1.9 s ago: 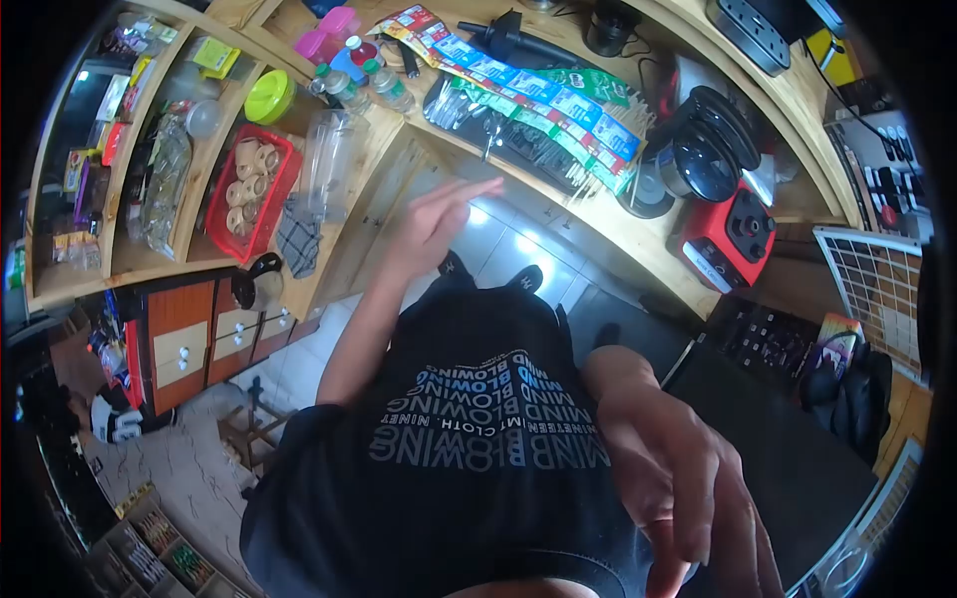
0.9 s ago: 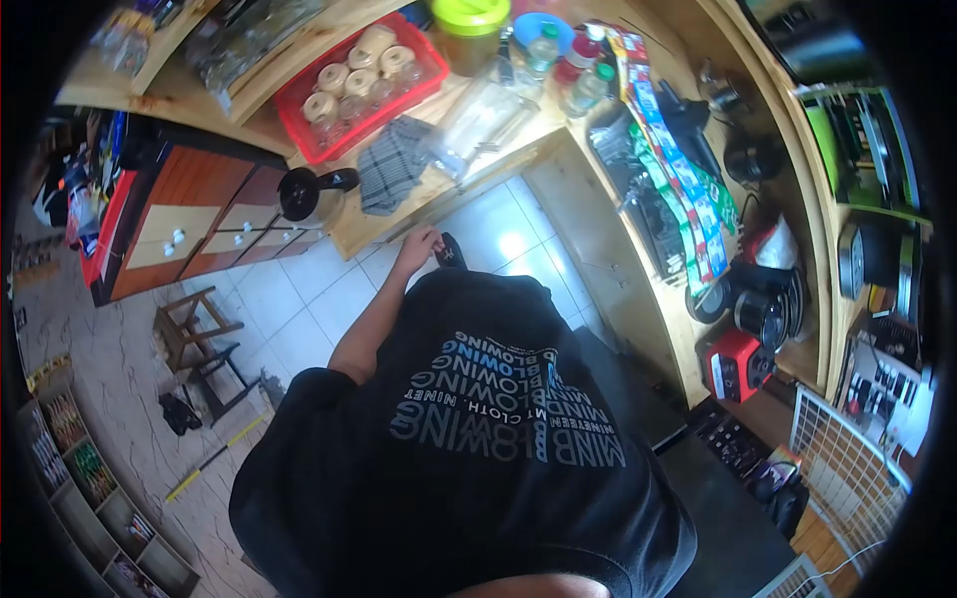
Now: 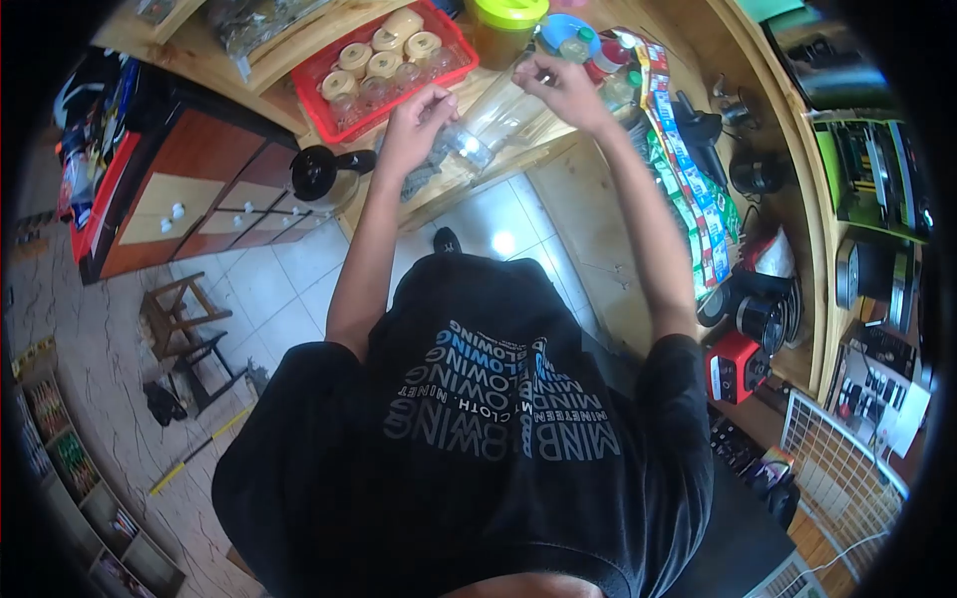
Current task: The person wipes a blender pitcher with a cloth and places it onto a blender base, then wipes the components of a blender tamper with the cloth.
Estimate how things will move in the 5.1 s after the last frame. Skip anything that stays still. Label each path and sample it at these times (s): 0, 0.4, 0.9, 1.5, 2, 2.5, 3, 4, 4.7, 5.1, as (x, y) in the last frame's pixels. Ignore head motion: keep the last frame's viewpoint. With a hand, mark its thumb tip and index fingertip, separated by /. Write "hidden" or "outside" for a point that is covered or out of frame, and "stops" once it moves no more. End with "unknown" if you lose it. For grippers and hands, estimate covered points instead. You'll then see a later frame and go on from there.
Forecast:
clear plastic blender pitcher: (493, 120) (493, 120) (493, 120) (493, 120) (493, 120) (493, 120) (525, 132) (732, 303) (783, 419) (792, 419)
left hand: (454, 101)/(455, 108) (636, 220)/(640, 209) (715, 575)/(729, 574) (672, 236)/(692, 203) (464, 149)/(450, 109) (451, 119)/(451, 81) (474, 111)/(489, 75) (710, 329)/(761, 253) (759, 438)/(818, 407) (777, 421)/(822, 402)
right hand: (517, 78)/(520, 76) (522, 94)/(520, 86) (579, 131)/(572, 128) (564, 149)/(557, 143) (554, 123)/(571, 120) (547, 115)/(557, 116) (551, 140)/(558, 133) (751, 398)/(732, 392) (768, 473)/(767, 464) (787, 459)/(784, 454)

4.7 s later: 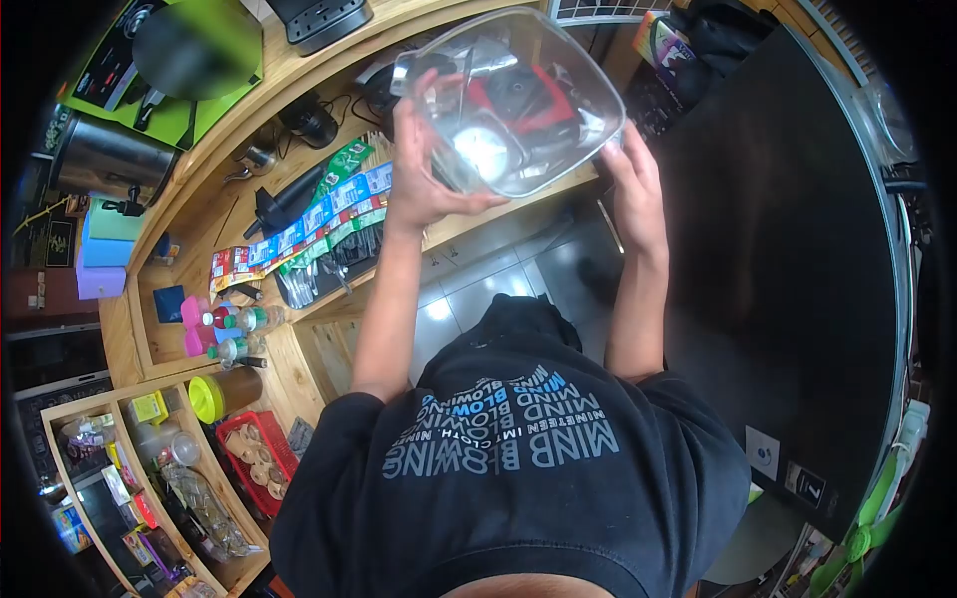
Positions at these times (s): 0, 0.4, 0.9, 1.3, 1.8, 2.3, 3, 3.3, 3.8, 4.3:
clear plastic blender pitcher: (505, 112) (538, 59) (536, 49) (534, 50) (541, 46) (487, 62) (201, 353) (232, 433) (303, 488) (290, 544)
gray checkered cloth: (299, 437) (299, 437) (299, 437) (299, 437) (299, 437) (299, 437) (299, 437) (299, 437) (308, 430) (318, 424)
left hand: (508, 201)/(435, 70) (530, 103)/(482, 14) (541, 61)/(487, 6) (532, 54)/outside (539, 96)/(480, 7) (467, 116)/(394, 26) (271, 369)/(161, 395) (269, 459)/(212, 485) (282, 544)/(277, 565) (284, 577)/(287, 583)
right hand: (601, 140)/(589, 137) (607, 59)/(604, 62) (584, 32)/(586, 34) (580, 32)/(579, 34) (602, 69)/(605, 71) (555, 103)/(584, 72) (260, 305)/(250, 265) (250, 385)/(256, 376) (320, 459)/(308, 456) (333, 445)/(318, 448)

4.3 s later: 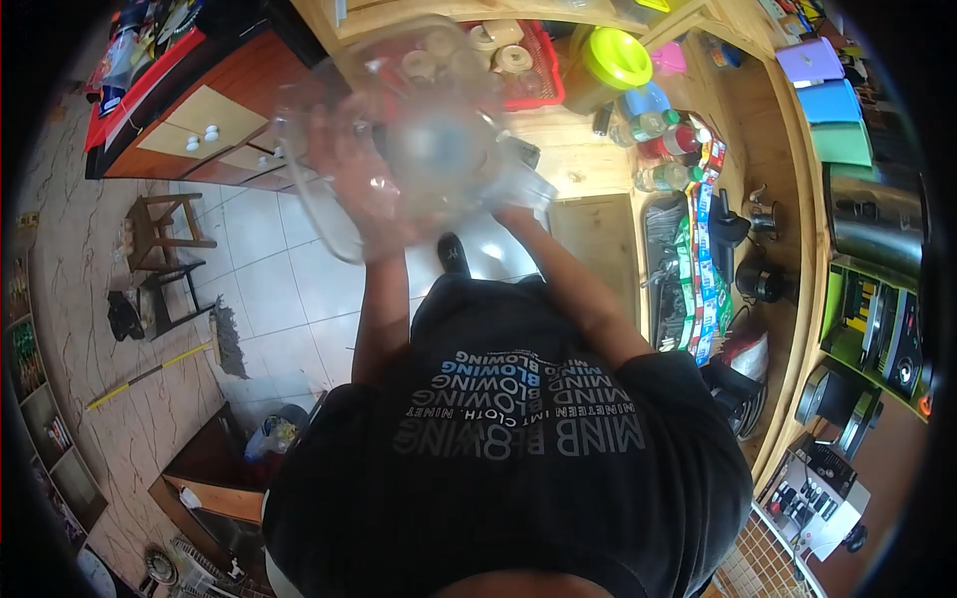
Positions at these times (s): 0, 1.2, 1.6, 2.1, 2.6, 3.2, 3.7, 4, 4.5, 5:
clear plastic blender pitcher: (407, 142) (658, 191) (635, 187) (639, 148) (679, 223) (731, 289) (742, 278) (733, 318) (723, 247) (701, 278)
gray checkered cloth: (517, 182) (706, 188) (696, 144) (687, 216) (750, 204) (760, 295) (764, 299) (783, 331) (739, 286) (756, 306)
left hand: (381, 163)/(308, 107) (633, 168)/(639, 123) (606, 147)/(621, 127) (603, 121)/(621, 93) (674, 183)/(675, 149) (732, 253)/(740, 228) (752, 252)/(748, 221) (750, 287)/(746, 266) (738, 199)/(735, 207) (728, 228)/(728, 246)
right hand: (485, 192)/(485, 169) (702, 231)/(736, 194) (708, 186)/(727, 143) (699, 249)/(701, 209) (747, 259)/(758, 218) (773, 307)/(786, 277) (746, 343)/(770, 309) (784, 345)/(805, 315) (719, 316)/(756, 283) (736, 329)/(766, 306)

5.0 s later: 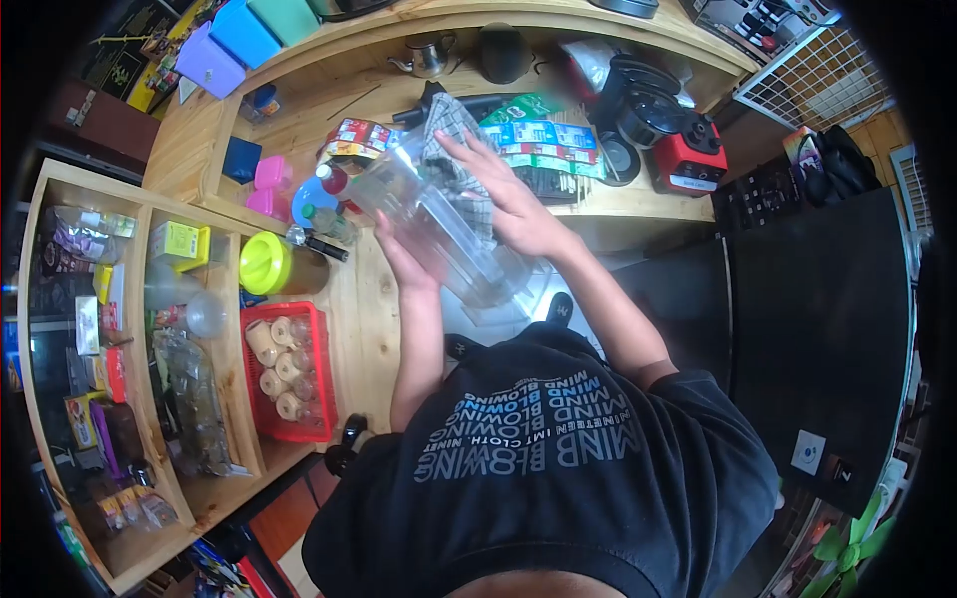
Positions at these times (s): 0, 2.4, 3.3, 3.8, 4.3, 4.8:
clear plastic blender pitcher: (438, 221) (433, 230) (584, 207) (635, 224) (639, 207) (596, 195)
gray checkered cloth: (455, 158) (515, 241) (620, 273) (670, 247) (667, 229) (729, 189)
left hand: (370, 210)/(406, 178) (402, 251)/(388, 209) (559, 191)/(568, 142) (610, 170)/(598, 167) (618, 198)/(598, 170) (560, 168)/(545, 140)
right hand: (473, 206)/(440, 160) (528, 256)/(498, 229) (627, 241)/(587, 207) (679, 203)/(626, 185) (671, 196)/(643, 177) (738, 158)/(679, 100)

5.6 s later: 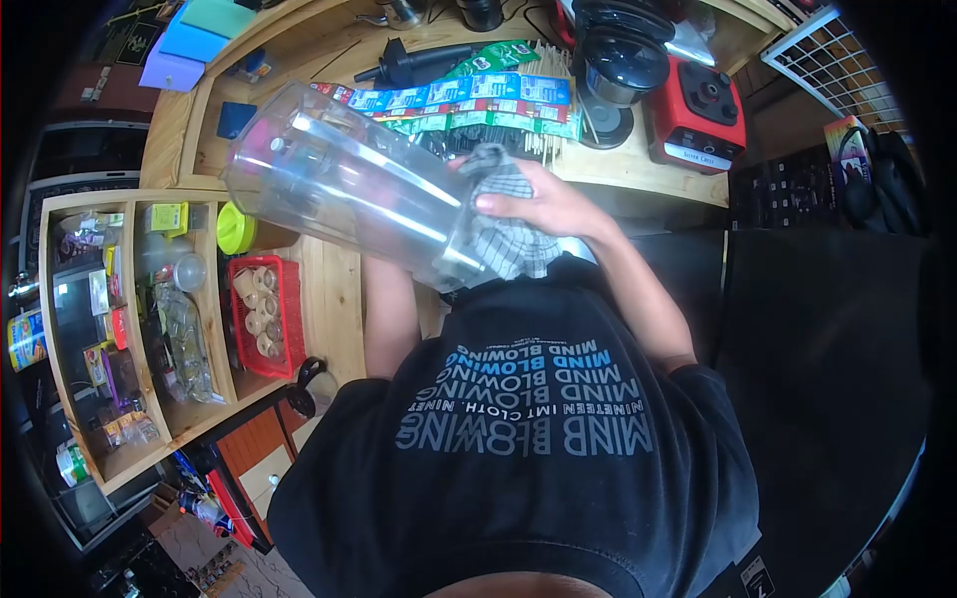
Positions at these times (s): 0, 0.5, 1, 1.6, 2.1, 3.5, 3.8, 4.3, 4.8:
clear plastic blender pitcher: (354, 185) (386, 151) (369, 145) (389, 136) (362, 144) (279, 213) (281, 214) (302, 179) (283, 121)
gray checkered cloth: (501, 221) (490, 169) (480, 199) (491, 192) (494, 190) (393, 248) (394, 260) (409, 240) (421, 146)
left hand: (383, 158)/(385, 141) (404, 136)/(427, 113) (376, 152)/(389, 139) (329, 171)/(348, 182) (316, 183)/(331, 196) (274, 245)/(280, 253) (272, 254)/(280, 258) (280, 236)/(293, 230) (238, 179)/(265, 190)
right hand: (477, 201)/(456, 169) (481, 164)/(486, 92) (478, 218)/(453, 181) (513, 146)/(491, 150) (522, 148)/(492, 151) (394, 199)/(376, 201) (395, 213)/(391, 215) (409, 177)/(408, 177) (404, 125)/(419, 111)

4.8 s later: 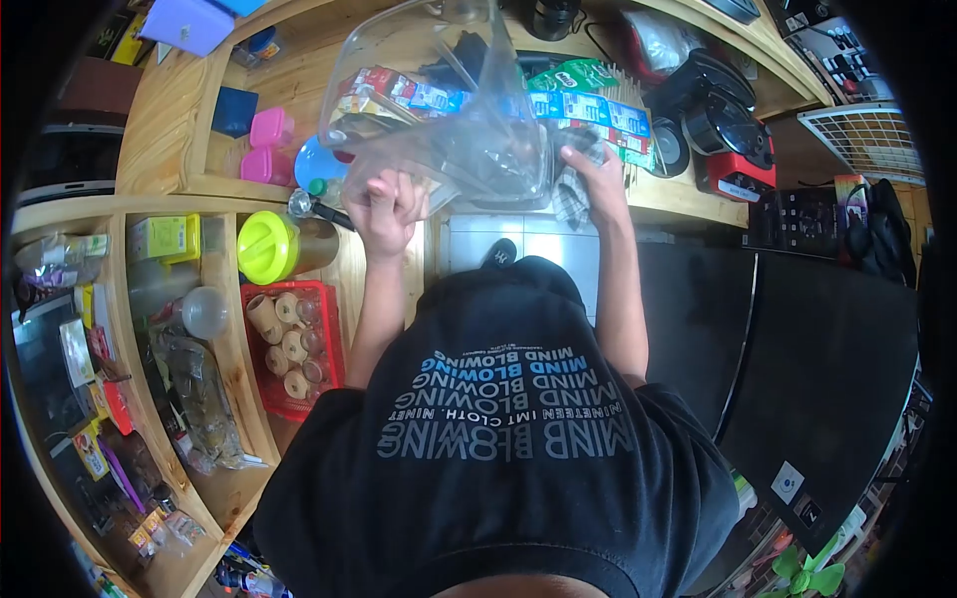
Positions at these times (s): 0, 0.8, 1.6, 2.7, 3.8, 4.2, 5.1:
clear plastic blender pitcher: (446, 114) (483, 128) (453, 253) (603, 253) (595, 178) (617, 188) (666, 205)
gray checkered cloth: (574, 176) (548, 189) (494, 223) (609, 197) (582, 230) (603, 229) (618, 250)
left hand: (362, 186)/(392, 206) (391, 183)/(406, 197) (341, 255)/(370, 229) (533, 257)/(522, 263) (569, 214)/(560, 223) (594, 219)/(587, 215) (626, 257)/(620, 235)
right hand: (562, 151)/(565, 135) (526, 121)/(514, 127) (484, 176)/(466, 188) (668, 175)/(610, 164) (556, 285)/(543, 246) (578, 266)/(585, 220) (646, 214)/(607, 189)

